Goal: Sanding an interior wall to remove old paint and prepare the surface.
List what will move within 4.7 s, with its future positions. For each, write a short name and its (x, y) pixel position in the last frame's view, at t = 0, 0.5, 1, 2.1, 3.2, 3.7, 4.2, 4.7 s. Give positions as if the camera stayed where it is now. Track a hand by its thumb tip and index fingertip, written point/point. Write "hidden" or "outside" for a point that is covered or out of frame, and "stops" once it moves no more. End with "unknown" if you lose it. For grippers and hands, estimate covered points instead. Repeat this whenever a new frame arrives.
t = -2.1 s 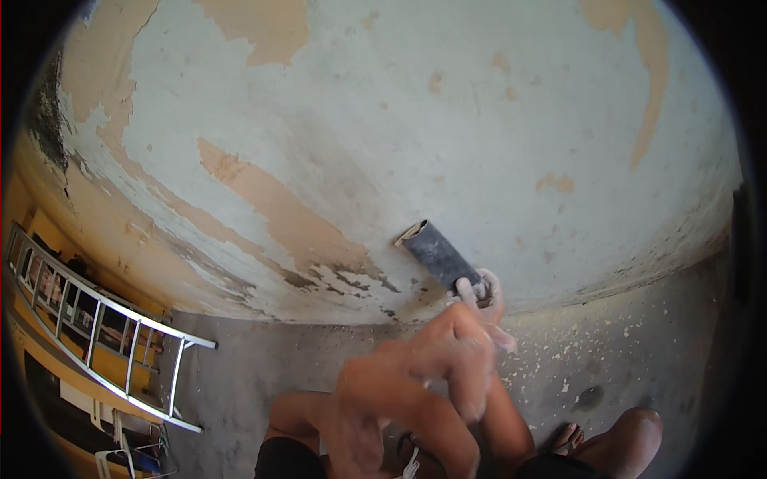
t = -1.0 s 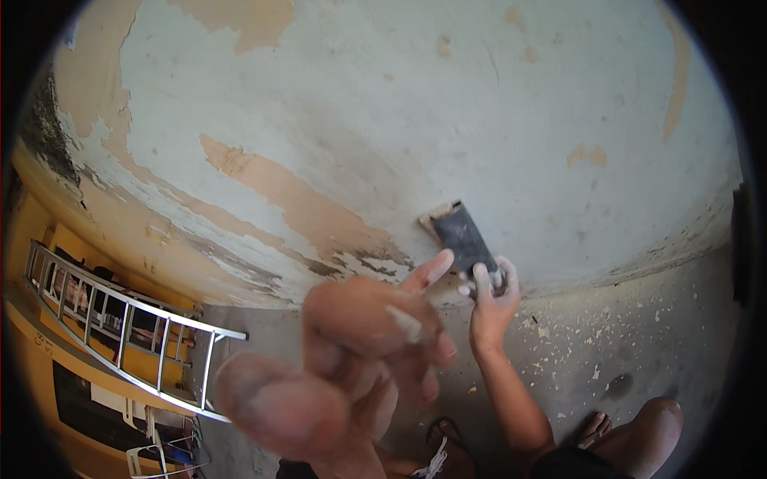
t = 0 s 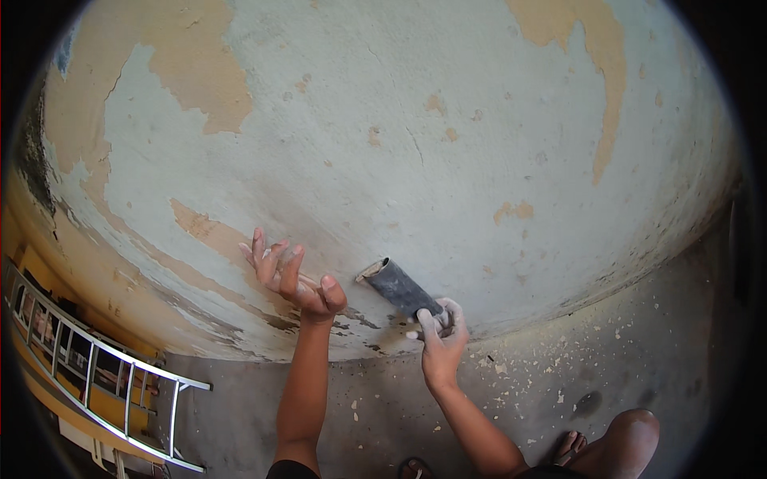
folded dark gray sandpaper: (401, 289) (425, 321) (422, 323) (421, 315) (417, 315) (434, 328) (419, 318) (432, 327)
left hand: (323, 275)/(294, 248) (330, 268)/(302, 244) (329, 266)/(301, 241) stops
right hand: (425, 316)/(436, 305) (439, 333)/(448, 325) (437, 335)/(445, 326) (442, 334)/(452, 325) stops

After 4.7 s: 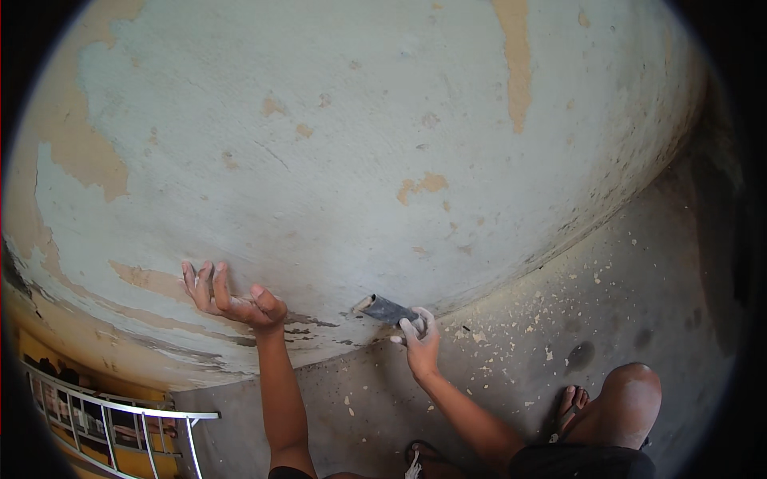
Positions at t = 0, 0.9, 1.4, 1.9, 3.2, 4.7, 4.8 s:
folded dark gray sandpaper: (389, 313) (375, 302) (387, 307) (374, 302) (377, 310) (378, 303) (382, 306)

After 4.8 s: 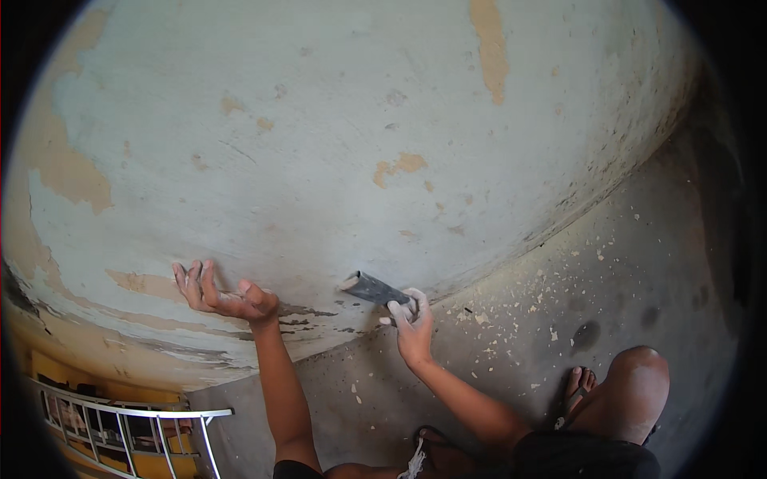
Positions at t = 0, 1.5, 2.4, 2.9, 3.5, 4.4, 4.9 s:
folded dark gray sandpaper: (378, 292) (370, 300) (380, 293) (377, 291) (384, 291) (361, 285) (379, 296)
right hand: (392, 301)/(401, 289) (384, 313)/(392, 304) (392, 303)/(401, 292) (395, 304)/(403, 292) (399, 303)/(406, 293) (382, 299)/(390, 287) (394, 307)/(402, 298)

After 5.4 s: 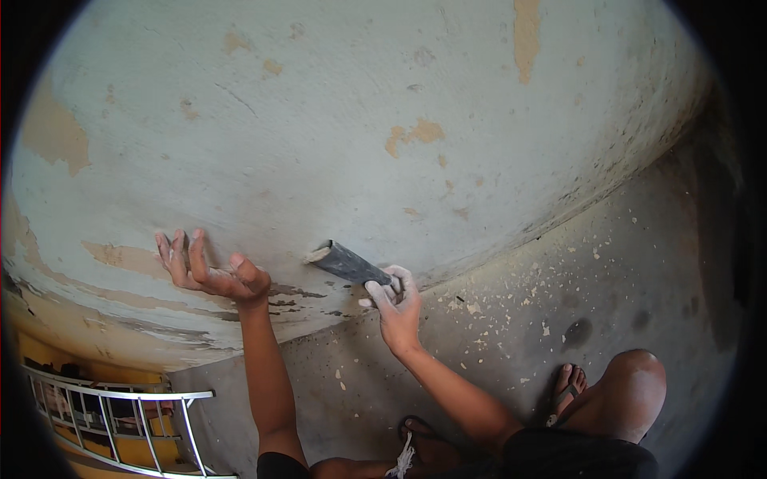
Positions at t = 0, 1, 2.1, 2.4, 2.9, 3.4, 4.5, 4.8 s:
folded dark gray sandpaper: (351, 267) (353, 267) (372, 282) (372, 279) (373, 284) (367, 276) (368, 274) (363, 271)
right hand: (373, 284)/(382, 271) (373, 284)/(380, 272) (385, 292)/(393, 282) (385, 290)/(393, 278) (386, 296)/(396, 284) (383, 288)/(390, 277) stops

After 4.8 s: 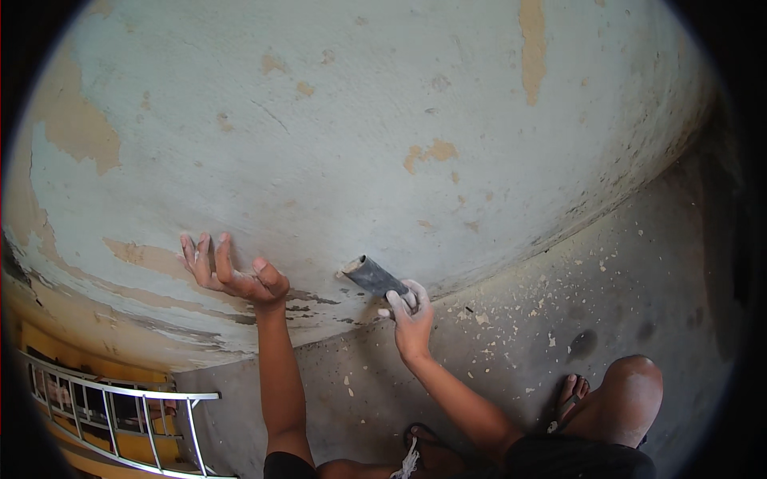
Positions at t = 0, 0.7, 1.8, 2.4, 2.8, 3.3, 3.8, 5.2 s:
folded dark gray sandpaper: (376, 279) (370, 286) (360, 283) (366, 287) (359, 288) (355, 284) (347, 290) (345, 286)
left hand: (253, 258)/(222, 236) (227, 277)/(188, 262) (236, 264)/(192, 245) stops
right hand: (391, 292)/(400, 281) (382, 301)/(391, 290) (380, 295)/(389, 284) (381, 295)/(390, 284) (376, 298)/(386, 287) (372, 296)/(381, 285) stops

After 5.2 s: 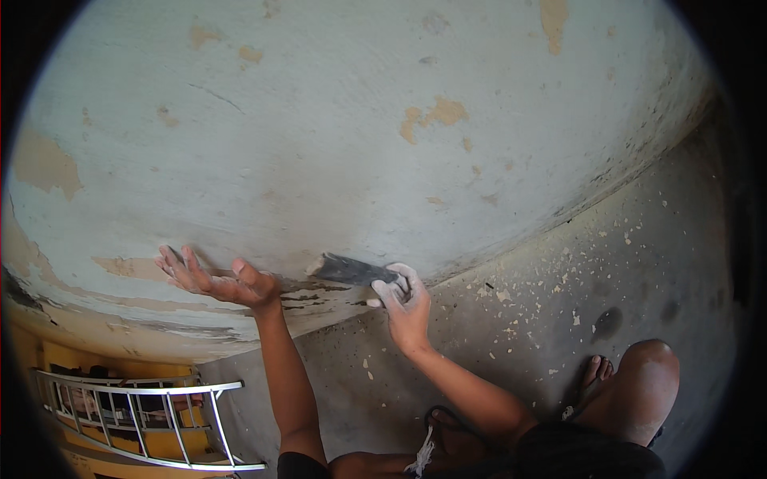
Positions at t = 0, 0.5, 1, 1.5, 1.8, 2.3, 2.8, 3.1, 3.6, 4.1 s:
folded dark gray sandpaper: (355, 272) (361, 279) (350, 276) (348, 281) (360, 276) (353, 277) (344, 278) (352, 282) (348, 283) (356, 288)
right hand: (379, 283)/(387, 269) (380, 286)/(389, 274) (371, 289)/(379, 274) (372, 290)/(381, 277) (382, 285)/(391, 272) (375, 288)/(382, 275) (367, 289)/(376, 276) (373, 289)/(384, 275) (370, 295)/(378, 280) (375, 297)/(384, 285)

